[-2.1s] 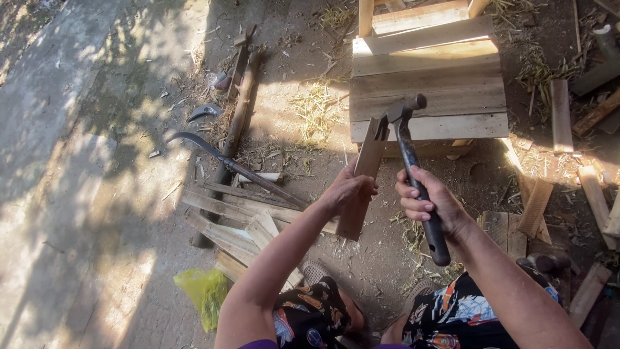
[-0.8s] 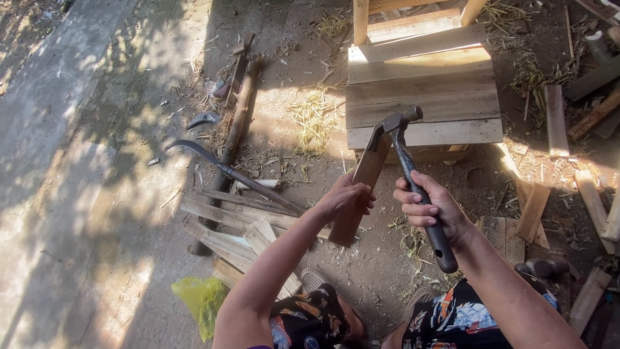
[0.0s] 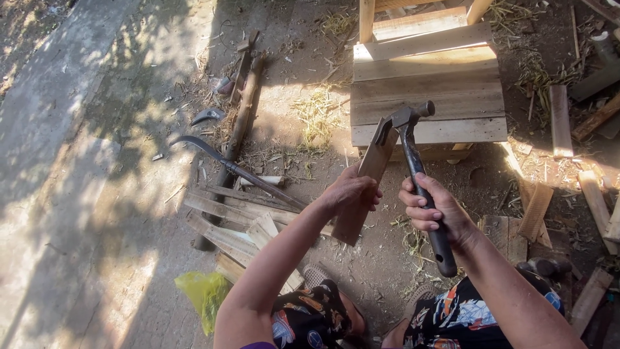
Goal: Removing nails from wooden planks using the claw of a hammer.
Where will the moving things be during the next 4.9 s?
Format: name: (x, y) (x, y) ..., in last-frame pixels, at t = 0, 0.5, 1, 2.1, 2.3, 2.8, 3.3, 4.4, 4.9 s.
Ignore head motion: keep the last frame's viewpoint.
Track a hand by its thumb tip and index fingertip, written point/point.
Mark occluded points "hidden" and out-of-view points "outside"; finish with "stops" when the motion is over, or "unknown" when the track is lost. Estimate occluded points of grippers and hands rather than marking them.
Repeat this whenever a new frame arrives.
claw hammer with black handle: (418, 181) (435, 167) (427, 171) (415, 181) (417, 181) (417, 184) (408, 193) (391, 235) (381, 272)
short wooden plank: (364, 185) (364, 185) (353, 182) (337, 170) (336, 170) (333, 166) (328, 169) (290, 213) (293, 236)
left hand: (374, 182)/(378, 172) (372, 185)/(369, 185) (365, 183)/(362, 183) (349, 179)/(346, 146) (346, 179)/(344, 147) (342, 176)/(341, 145) (334, 176)/(334, 149) (298, 215)/(302, 190) (303, 235)/(297, 210)
right hand: (420, 175)/(412, 187) (424, 182)/(429, 169) (418, 185)/(425, 167) (413, 182)/(398, 183) (416, 181)/(401, 182) (416, 184)/(401, 186) (404, 195)/(398, 199) (385, 232)/(381, 242) (380, 273)/(372, 276)

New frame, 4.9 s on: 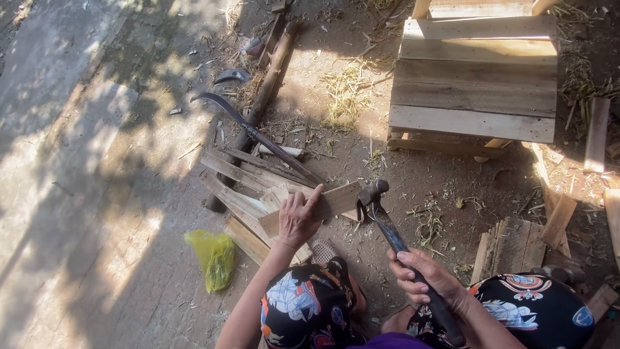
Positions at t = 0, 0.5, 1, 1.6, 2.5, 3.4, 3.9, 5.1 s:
claw hammer with black handle: (403, 254) (389, 270) (385, 274) (386, 274) (385, 277) (397, 271) (387, 276) (403, 242)
short wooden plank: (312, 208) (312, 222) (307, 233) (303, 223) (317, 236) (319, 234) (309, 231) (322, 208)
left hand: (322, 209)/(321, 183) (326, 220)/(326, 193) (315, 228)/(318, 205) (305, 221)/(306, 200) (335, 232)/(340, 223) (327, 213)/(334, 230) (308, 208)/(311, 216) (283, 176)/(290, 174)
right hand: (402, 255)/(393, 257) (386, 275)/(388, 276) (378, 280)/(382, 281) (385, 274)/(382, 278) (371, 285)/(377, 281) (401, 281)/(400, 278) (381, 270)/(379, 280) (386, 248)/(388, 239)

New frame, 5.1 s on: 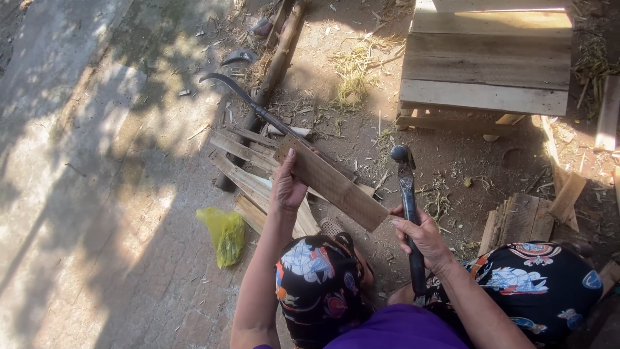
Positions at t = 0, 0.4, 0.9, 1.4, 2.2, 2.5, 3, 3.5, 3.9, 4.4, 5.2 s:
claw hammer with black handle: (412, 217) (411, 212) (411, 199) (437, 200) (463, 130) (458, 131) (449, 137) (448, 137) (448, 138) (457, 131) (465, 139)
short wooden plank: (332, 183) (341, 185) (341, 169) (360, 171) (381, 136) (382, 144) stops
left hand: (294, 151)/(300, 149) (309, 161)/(310, 159) (352, 200)/(311, 143) (350, 172)/(352, 167) (397, 144)/(375, 118) (395, 150)/(374, 124) (390, 154)/(373, 126) (392, 154)/(373, 126) stops
right hand: (395, 223)/(397, 215) (391, 218)/(396, 206) (394, 205)/(395, 192) (431, 190)/(417, 190) (451, 144)/(461, 116) (449, 143)/(458, 113) (446, 154)/(454, 125) (441, 152)/(451, 123) (440, 153)/(449, 125) (445, 146)/(456, 118) (455, 136)/(447, 132)

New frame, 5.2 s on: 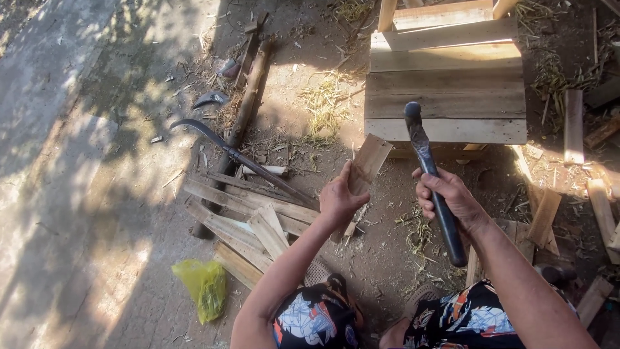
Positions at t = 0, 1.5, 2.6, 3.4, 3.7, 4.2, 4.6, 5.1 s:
claw hammer with black handle: (432, 179) (421, 192) (445, 186) (443, 175) (435, 176) stops
short wooden plank: (356, 186) (363, 193) (360, 199) (364, 182) (364, 180) (366, 188) stops
left hand: (368, 198)/(349, 165) (377, 199)/(373, 194) (372, 193)/(367, 200) (377, 190)/(360, 146) (375, 190)/(361, 146) (379, 195)/(366, 151) stops
right hand: (422, 178)/(415, 172) (406, 191)/(405, 189) (432, 187)/(431, 182) (436, 185)/(444, 155) (431, 184)/(434, 152) (434, 189)/(438, 156) (436, 188)/(437, 155) (433, 192)/(431, 159)

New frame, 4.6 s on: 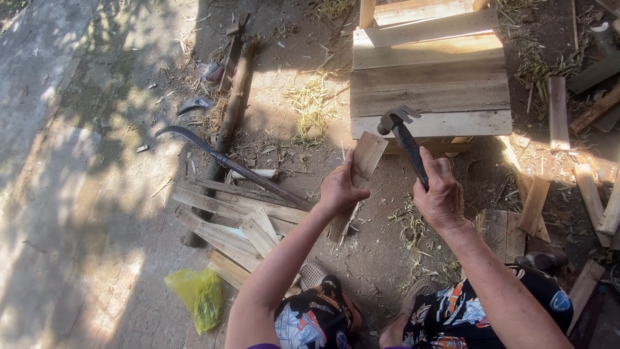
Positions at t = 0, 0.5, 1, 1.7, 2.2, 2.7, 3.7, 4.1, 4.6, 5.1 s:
claw hammer with black handle: (420, 171) (416, 172) (414, 179) (438, 183) (458, 214) (446, 257) (439, 267) (433, 271) (443, 275) (433, 228)
short wooden plank: (354, 185) (354, 184) (353, 184) (363, 187) (372, 210) (389, 257) (365, 256) (362, 264) (365, 257) (383, 272)
left hand: (367, 192)/(352, 150) (367, 191)/(352, 150) (365, 194)/(352, 151) (381, 181)/(366, 166) (388, 207)/(391, 201) (368, 223)/(406, 224) (359, 224)/(384, 234) (363, 227)/(385, 245) (340, 211)/(381, 221) (388, 227)/(396, 225)
right hand: (422, 181)/(420, 148) (418, 185)/(415, 152) (413, 189)/(415, 157) (433, 178)/(417, 164) (447, 210)/(437, 184) (428, 259)/(423, 233) (420, 268)/(413, 246) (417, 272)/(420, 264) (424, 276)/(426, 263) (412, 221)/(427, 213)

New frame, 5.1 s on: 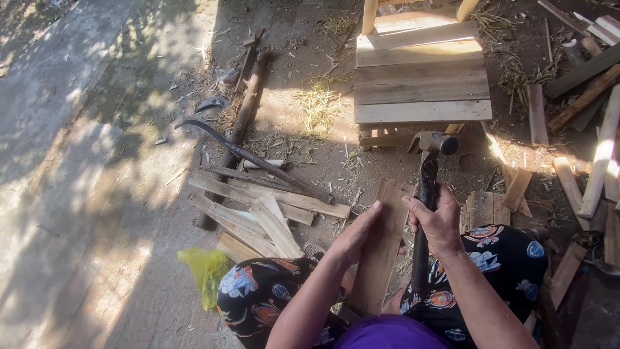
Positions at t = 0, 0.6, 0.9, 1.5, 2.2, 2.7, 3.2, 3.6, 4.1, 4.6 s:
claw hammer with black handle: (425, 204) (444, 174) (437, 156) (416, 147) (415, 148) (414, 151) (417, 147) (428, 160) (415, 165) (418, 177)
short wooden plank: (379, 247) (346, 171) (338, 154) (337, 155) (340, 154) (340, 157) (341, 157) (346, 164) (352, 172) (345, 174)
left hand: (385, 203)/(392, 207) (358, 184)/(342, 151) (349, 166)/(339, 142) (350, 161)/(343, 148) (352, 163)/(343, 144) (353, 166)/(342, 146) (354, 166)/(343, 147) (352, 160)/(357, 167) (360, 159)/(367, 180) (356, 161)/(362, 179)
right hand: (406, 198)/(420, 191) (440, 156)/(442, 150) (422, 153)/(427, 133) (409, 152)/(409, 127) (412, 152)/(410, 128) (411, 154)/(408, 129) (408, 149)/(411, 124) (413, 147)/(408, 143) (400, 157)/(397, 156) (399, 167)/(399, 168)

